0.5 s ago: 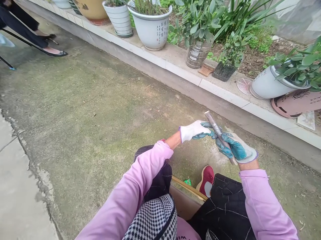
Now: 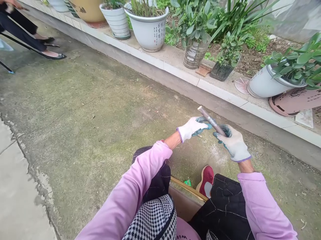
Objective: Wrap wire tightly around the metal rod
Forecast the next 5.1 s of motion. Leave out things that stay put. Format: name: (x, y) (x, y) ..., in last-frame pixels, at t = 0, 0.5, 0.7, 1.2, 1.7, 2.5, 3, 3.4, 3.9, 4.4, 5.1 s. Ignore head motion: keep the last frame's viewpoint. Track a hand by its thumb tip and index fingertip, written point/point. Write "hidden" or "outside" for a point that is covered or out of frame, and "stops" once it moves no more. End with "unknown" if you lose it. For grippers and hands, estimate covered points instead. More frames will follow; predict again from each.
metal rod with wire coil: (215, 125) (210, 126) (210, 122) (215, 120) (221, 119) (205, 150) (216, 135) (213, 131) (215, 142) (217, 132) (216, 123)
thin wire: (211, 125) (209, 124) (209, 123) (212, 125) (213, 126) (208, 144) (209, 133) (211, 132) (212, 137) (213, 132) (214, 124)
small stick spool for wire: (199, 136) (199, 135) (198, 135) (198, 134) hidden hidden hidden (183, 129) hidden hidden hidden
left hand: (214, 128)/(213, 126) (212, 124)/(213, 122) (211, 123)/(212, 122) (211, 124)/(206, 127) (208, 129)/(208, 131) unknown
right hand: (212, 133)/(215, 130) (210, 132)/(208, 135) (209, 130)/(210, 130) (212, 128)/(212, 129) (218, 126)/(214, 127) (212, 158)/(210, 157) (218, 141)/(218, 142) (215, 138)/(217, 139) (219, 152)/(217, 153) (219, 139)/(218, 139) (216, 129)/(216, 130)

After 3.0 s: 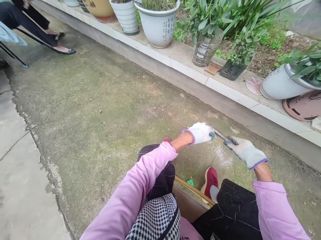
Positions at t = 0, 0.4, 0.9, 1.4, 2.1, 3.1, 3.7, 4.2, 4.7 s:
metal rod with wire coil: (223, 137) (221, 132) (223, 145) (225, 134) (226, 125) (235, 128) (234, 127) (221, 141) (228, 134)
thin wire: (217, 135) (219, 133) (220, 139) (221, 133) (223, 126) (226, 128) (228, 128) (222, 137) (222, 130)
small stick spool for wire: hidden (189, 129) hidden hidden hidden hidden hidden (189, 141) (192, 142)
right hand: (225, 143)/(225, 145) (223, 140)/(224, 141) (228, 156)/(224, 156) (227, 141)/(226, 141) (225, 131)/(225, 132) (235, 133)/(226, 134) (231, 132)/(232, 134) (226, 150)/(225, 152) (227, 139)/(228, 141)

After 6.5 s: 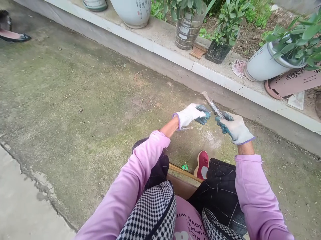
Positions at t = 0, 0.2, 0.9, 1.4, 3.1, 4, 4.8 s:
metal rod with wire coil: (217, 112) (217, 109) (215, 109) (213, 111) (212, 113) (206, 113) (220, 110)
thin wire: (213, 113) (212, 110) (210, 111) (209, 111) (209, 114) (203, 110) (212, 112)
small stick spool for wire: (185, 129) (178, 131) (186, 128) (175, 129) (182, 136) (172, 124) (184, 123)
left hand: (213, 118)/(209, 115) (214, 116)/(208, 114) (209, 111)/(206, 111) (208, 111)/(206, 111) (206, 116)/(206, 117) (206, 112)/(204, 108) (208, 113)/(207, 113)
right hand: (214, 119)/(216, 119) (212, 117)/(212, 115) (211, 117)/(210, 116) (209, 116)/(212, 117) (208, 117)/(212, 121) (203, 115)/(207, 117) (221, 110)/(214, 117)

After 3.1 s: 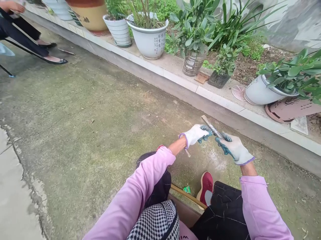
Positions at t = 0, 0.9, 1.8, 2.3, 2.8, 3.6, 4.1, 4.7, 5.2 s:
metal rod with wire coil: (216, 132) (210, 131) (223, 129) hidden hidden (214, 136) (217, 128) (220, 131) (225, 138)
thin wire: (213, 132) (207, 128) (216, 131) (212, 132) (209, 133) (210, 132) (214, 131) (218, 134) (218, 135)
small stick spool for wire: (187, 152) (178, 139) (189, 140) hidden hidden (191, 145) (197, 144) (194, 146) (191, 148)
left hand: (210, 134)/(210, 135) (210, 130)/(208, 127) (212, 132)/(211, 131) unknown
right hand: (213, 136)/(217, 140) (207, 133)/(211, 135) (223, 130)/(218, 135) unknown

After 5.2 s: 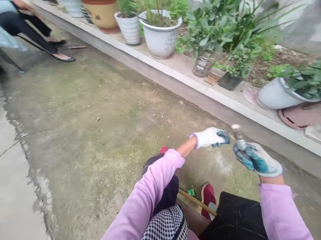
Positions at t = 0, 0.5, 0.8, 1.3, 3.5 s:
metal rod with wire coil: (242, 145) (238, 140) (236, 136) (229, 138) (241, 141)
thin wire: (233, 141) (226, 144) (231, 139) (226, 138) (230, 139)
left hand: (225, 144)/(226, 145) (222, 150)/(221, 150) (228, 142)/(228, 142) (224, 139)/(225, 136) unknown

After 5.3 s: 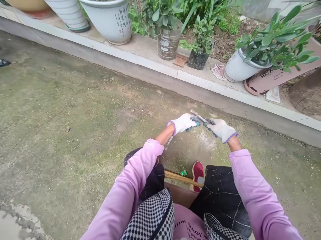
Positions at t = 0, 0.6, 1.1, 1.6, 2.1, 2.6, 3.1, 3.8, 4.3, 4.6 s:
thin wire: (200, 121) (197, 117) (196, 119) (194, 116) (195, 116) (198, 117) (200, 115) (197, 124) (197, 123) (199, 120)
small stick spool for wire: (169, 142) hidden hidden (177, 138) (178, 138) (178, 138) hidden hidden hidden hidden
left hand: (202, 125)/(200, 126) (194, 122)/(195, 122) (199, 119)/(195, 119) (201, 112)/(193, 115) (204, 113)/(194, 116) (202, 119)/(198, 119) (203, 118)/(198, 120) (195, 128)/(194, 128) (196, 126)/(196, 126) (200, 125)/(199, 125)
right hand: (201, 126)/(206, 129) (199, 121)/(201, 123) (195, 125)/(198, 126) (195, 121)/(196, 123) (196, 121)/(196, 123) (197, 122)/(200, 128) (201, 119)/(204, 121) (201, 134)/(204, 135) (203, 129)/(203, 130) (205, 125)/(204, 125)

